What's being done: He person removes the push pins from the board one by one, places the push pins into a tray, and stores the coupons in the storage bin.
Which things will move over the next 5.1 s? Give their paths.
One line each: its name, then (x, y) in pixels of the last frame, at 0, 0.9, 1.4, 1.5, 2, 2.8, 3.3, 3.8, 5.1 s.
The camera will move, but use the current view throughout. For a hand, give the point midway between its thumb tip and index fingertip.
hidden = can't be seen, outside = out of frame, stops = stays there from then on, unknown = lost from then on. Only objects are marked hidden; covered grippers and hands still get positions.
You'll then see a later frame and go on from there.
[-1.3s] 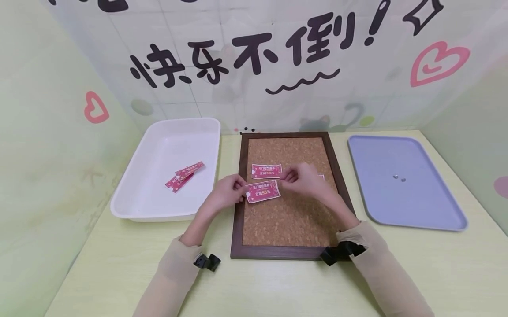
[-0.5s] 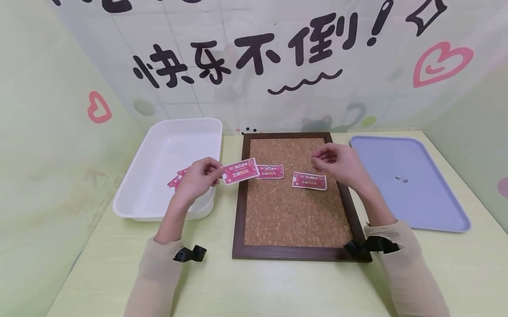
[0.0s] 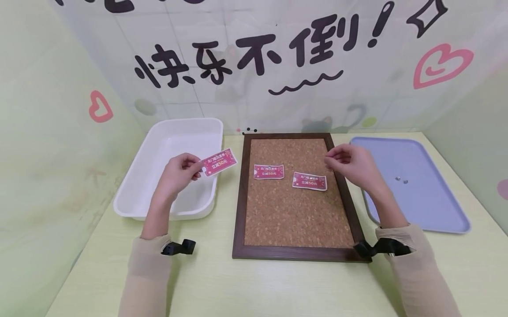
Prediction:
pink coupon: (218, 163) (194, 164) (187, 171) (187, 172) (188, 175) stops
silver push pin: (325, 158) (370, 164) (397, 168) (402, 170) (415, 179) (412, 183) stops
left hand: (201, 165) (178, 168) (173, 175) (173, 176) (172, 179) (171, 178) (169, 172) (184, 166) (249, 175)
right hand: (329, 160) (374, 165) (402, 168) (407, 170) (424, 180) (422, 182) (421, 171) (405, 162) (358, 158)

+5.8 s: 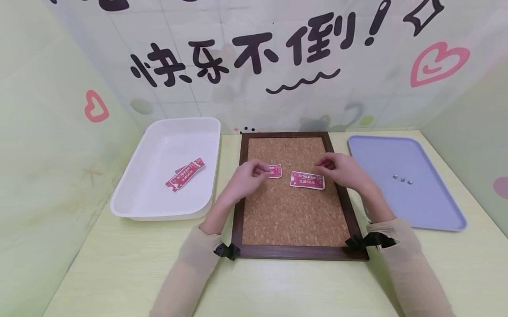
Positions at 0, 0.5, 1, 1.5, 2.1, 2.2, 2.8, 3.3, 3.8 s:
left hand: (270, 173) (279, 172) (287, 173) (294, 176) stops
right hand: (318, 169) (313, 176) (314, 177) stops

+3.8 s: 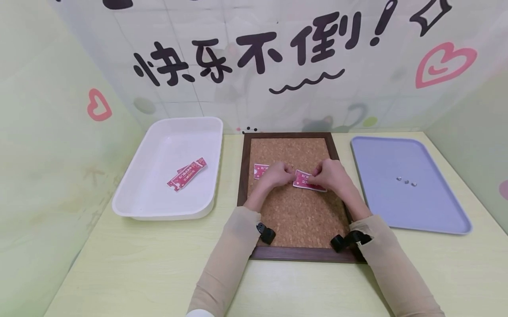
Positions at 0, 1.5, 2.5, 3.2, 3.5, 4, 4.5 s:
pink coupon: (308, 181) (308, 181) (309, 181) (310, 181) (306, 180) (295, 175) (277, 166)
silver push pin: (310, 178) (311, 178) (312, 178) (318, 176) (320, 172) (326, 165) (342, 164)
left hand: (294, 179) (295, 180) (294, 179) (294, 180) (292, 178) (282, 172) (262, 166)
right hand: (314, 180) (315, 180) (317, 179) (320, 178) (323, 175) (329, 167) (345, 167)

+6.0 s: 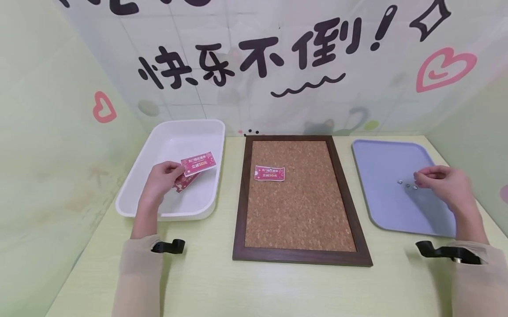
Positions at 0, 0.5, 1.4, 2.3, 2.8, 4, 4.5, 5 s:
pink coupon: (198, 164) (191, 168) (189, 175) stops
silver push pin: (415, 174) (418, 180) (421, 188) stops
left hand: (182, 168) (175, 173) (174, 183) (167, 175) (180, 167) (218, 166) (234, 164) (250, 165)

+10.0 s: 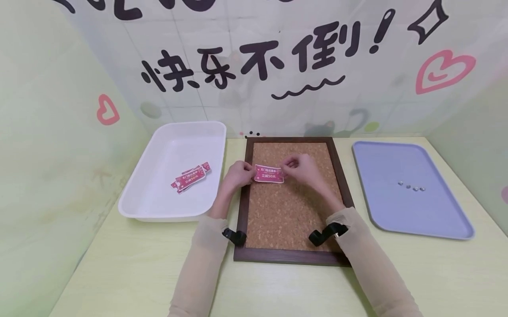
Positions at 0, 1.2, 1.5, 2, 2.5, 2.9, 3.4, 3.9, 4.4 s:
pink coupon: (269, 174) (235, 161) (223, 160) (206, 165) (194, 171) (193, 174) (192, 177) stops
silver push pin: (283, 166) (333, 157) (350, 158) (379, 165) (401, 168) (410, 172) (420, 181) (428, 189) (427, 189)
left hand: (256, 174) (220, 163) (209, 163) (191, 168) (180, 174) (177, 177) (177, 181) (176, 184) (175, 187)
right hand: (284, 167) (336, 158) (353, 160) (383, 166) (406, 169) (415, 173) unknown

